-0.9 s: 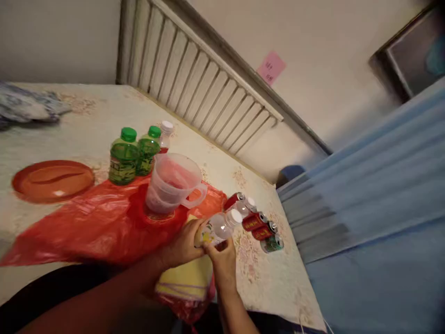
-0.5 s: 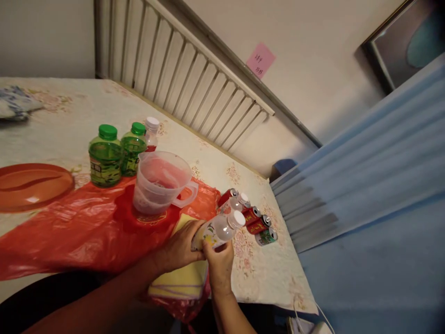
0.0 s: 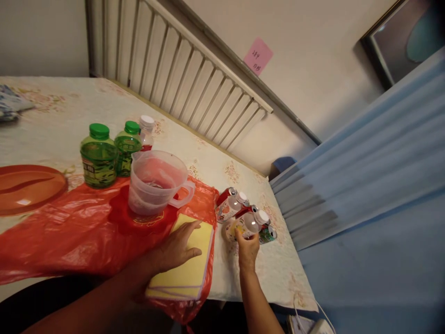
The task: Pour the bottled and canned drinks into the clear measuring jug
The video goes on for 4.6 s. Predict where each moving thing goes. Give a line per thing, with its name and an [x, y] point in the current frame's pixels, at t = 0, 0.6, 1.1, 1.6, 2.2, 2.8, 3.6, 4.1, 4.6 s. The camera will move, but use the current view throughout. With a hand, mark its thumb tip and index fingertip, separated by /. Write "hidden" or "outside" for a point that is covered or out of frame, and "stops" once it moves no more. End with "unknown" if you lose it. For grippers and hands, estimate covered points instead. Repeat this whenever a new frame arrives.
clear bottle with white cap and yellow-white label: [246, 225] [242, 223] [243, 219] stops
left hand: [195, 249]/[200, 223] [196, 249]/[200, 223] [195, 247]/[201, 223] [194, 246]/[199, 223] [194, 246]/[199, 223] [193, 245]/[199, 224] [191, 246]/[197, 226] [183, 250]/[183, 247] [128, 214]/[126, 219]
right hand: [237, 228]/[246, 226] [229, 231]/[237, 230] [231, 228]/[238, 227] [231, 226]/[237, 225] [231, 225]/[237, 223] [231, 224]/[237, 222] [231, 225]/[238, 223] [232, 235]/[239, 232] [232, 235]/[236, 234]

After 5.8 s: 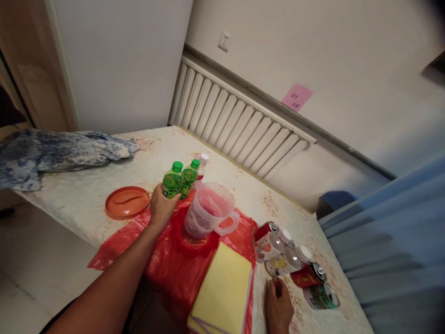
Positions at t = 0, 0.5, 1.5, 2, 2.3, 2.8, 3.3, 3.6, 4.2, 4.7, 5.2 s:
green tea bottle: [172, 182] [169, 187] [198, 260] [232, 268] [227, 263] [226, 262] [227, 264] stops
green bottle cap: [177, 166] [171, 164] [201, 225] [243, 248] [236, 241] [235, 238] [237, 240] [238, 243] [239, 246] stops
left hand: [179, 193]/[168, 185] [180, 197]/[165, 190] [205, 269]/[192, 252] [236, 282]/[222, 257] [230, 281]/[218, 261] [230, 280]/[218, 262] [231, 282]/[221, 259] [231, 284]/[220, 261] stops
right hand: [272, 280]/[273, 281] [271, 280]/[271, 280] [273, 282]/[270, 276] [272, 284]/[266, 273] [269, 284]/[263, 273] stops

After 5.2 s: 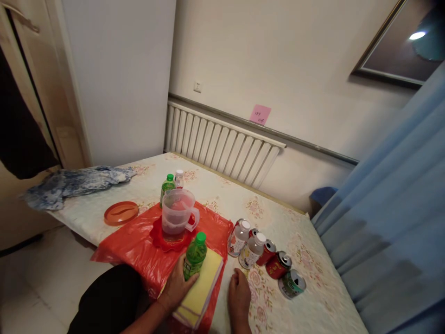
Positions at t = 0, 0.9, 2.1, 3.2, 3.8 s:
green tea bottle: [195, 257] [195, 258] [196, 259] [163, 261] [160, 261]
green bottle cap: [201, 238] [202, 239] [202, 240] [203, 261] [202, 261]
left hand: [195, 272]/[190, 254] [195, 273]/[189, 255] [195, 276]/[192, 255] [166, 277]/[162, 261] [163, 277]/[158, 262]
right hand: [236, 276]/[235, 269] [236, 276]/[235, 269] [201, 244]/[197, 236] [205, 254]/[202, 260] [201, 223]/[201, 224]

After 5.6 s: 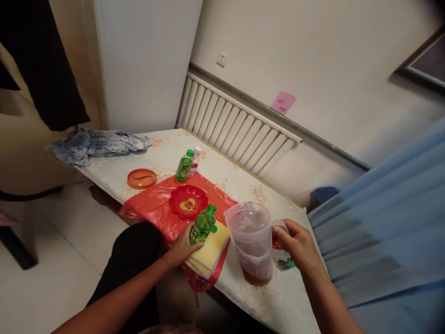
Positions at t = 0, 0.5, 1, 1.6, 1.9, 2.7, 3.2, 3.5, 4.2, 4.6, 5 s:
green tea bottle: [202, 225] [212, 227] [214, 230] stops
clear plastic measuring jug: [252, 241] [261, 240] [264, 238] [264, 235] [266, 233] stops
left hand: [201, 242]/[198, 225] [209, 243]/[206, 224] stops
right hand: [271, 226]/[273, 234] [278, 224]/[277, 219] [276, 217]/[275, 214] [274, 214]/[272, 210] [273, 212]/[271, 209] [271, 209]/[270, 207] [270, 208]/[268, 206] stops

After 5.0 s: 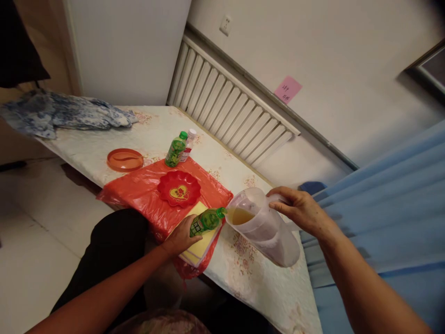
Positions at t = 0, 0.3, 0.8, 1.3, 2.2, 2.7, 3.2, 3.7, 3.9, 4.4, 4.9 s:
green tea bottle: [207, 221] [207, 220] [207, 221] [206, 220] [206, 220] [206, 221] [205, 220] [201, 223] [199, 225] [184, 236] [177, 237]
clear plastic measuring jug: [264, 227] [263, 227] [264, 226] [264, 226] [262, 224] [258, 226] [249, 225] [239, 194] [229, 184] [186, 172] [187, 173]
left hand: [199, 235]/[198, 216] [200, 235]/[198, 215] [200, 235]/[199, 215] [200, 235]/[198, 216] [200, 235]/[199, 216] [200, 235]/[198, 217] [199, 235]/[197, 216] [195, 239]/[195, 219] [193, 243]/[193, 221] [180, 253]/[182, 227] [178, 252]/[178, 227]
right hand: [269, 203]/[267, 200] [270, 202]/[267, 200] [270, 202]/[267, 199] [270, 201]/[267, 199] [267, 201]/[266, 198] [268, 205]/[267, 202] [268, 210]/[269, 207] [272, 177]/[270, 185] [260, 173]/[261, 180] [211, 172]/[211, 177] [210, 196]/[210, 195]

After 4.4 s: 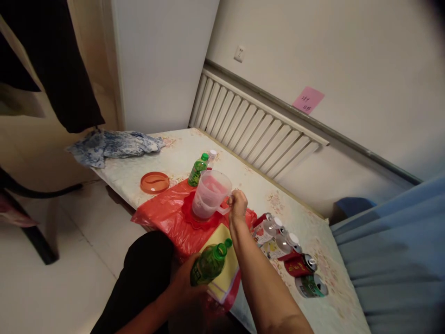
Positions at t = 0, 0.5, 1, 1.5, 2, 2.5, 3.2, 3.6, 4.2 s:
green tea bottle: [209, 263] [203, 264] [212, 262] [231, 264] [235, 266] stops
green bottle cap: hidden [230, 242] [236, 241] [273, 259] [267, 259] [265, 259] [269, 261] stops
left hand: [206, 285]/[208, 253] [205, 283]/[203, 253] [211, 284]/[207, 254] [228, 289]/[225, 259] [230, 289]/[229, 261] stops
right hand: [235, 193]/[235, 198] [234, 218]/[234, 216] [233, 246]/[233, 239] [275, 263]/[277, 255] [268, 267]/[273, 259] [265, 267]/[270, 259] [262, 267]/[270, 253] [269, 269]/[269, 253] [270, 269]/[271, 247]

